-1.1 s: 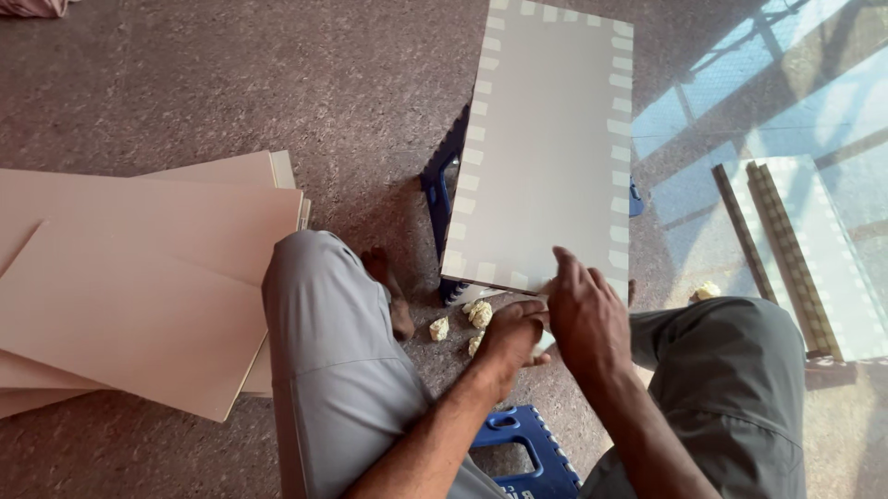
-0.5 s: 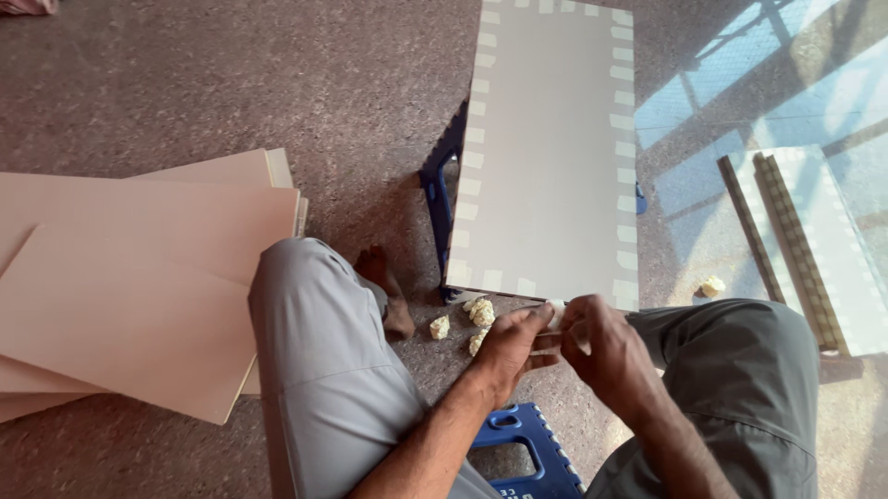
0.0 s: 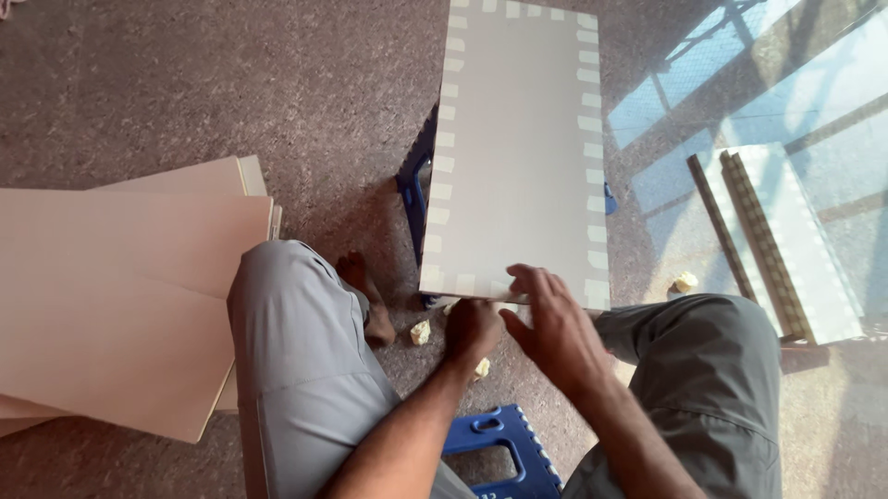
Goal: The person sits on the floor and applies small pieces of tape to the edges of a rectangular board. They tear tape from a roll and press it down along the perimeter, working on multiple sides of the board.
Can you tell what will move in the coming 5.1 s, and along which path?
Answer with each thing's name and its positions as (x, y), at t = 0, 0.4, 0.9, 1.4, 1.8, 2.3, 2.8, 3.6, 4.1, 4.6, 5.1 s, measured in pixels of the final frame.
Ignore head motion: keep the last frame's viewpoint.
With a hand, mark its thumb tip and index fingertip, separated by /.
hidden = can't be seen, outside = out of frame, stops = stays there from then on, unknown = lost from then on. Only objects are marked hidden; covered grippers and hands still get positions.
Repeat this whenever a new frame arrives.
left hand: (496, 310)/(491, 306) (498, 378)/(505, 373) (480, 310)/(490, 330) (488, 304)/(483, 315) (478, 318)/(476, 307) (479, 330)/(493, 300) (486, 317)/(497, 295) (495, 321)/(501, 315) (495, 311)/(491, 314) (460, 325)/(466, 295) (473, 327)/(485, 298)
right hand: (505, 312)/(516, 272) (504, 293)/(514, 268) (508, 293)/(513, 263) (507, 331)/(512, 313) (491, 294)/(509, 256) (499, 298)/(521, 256) (499, 296)/(510, 250) (515, 285)/(505, 267) (505, 357)/(503, 337) (473, 301)/(493, 244) (491, 302)/(509, 256)

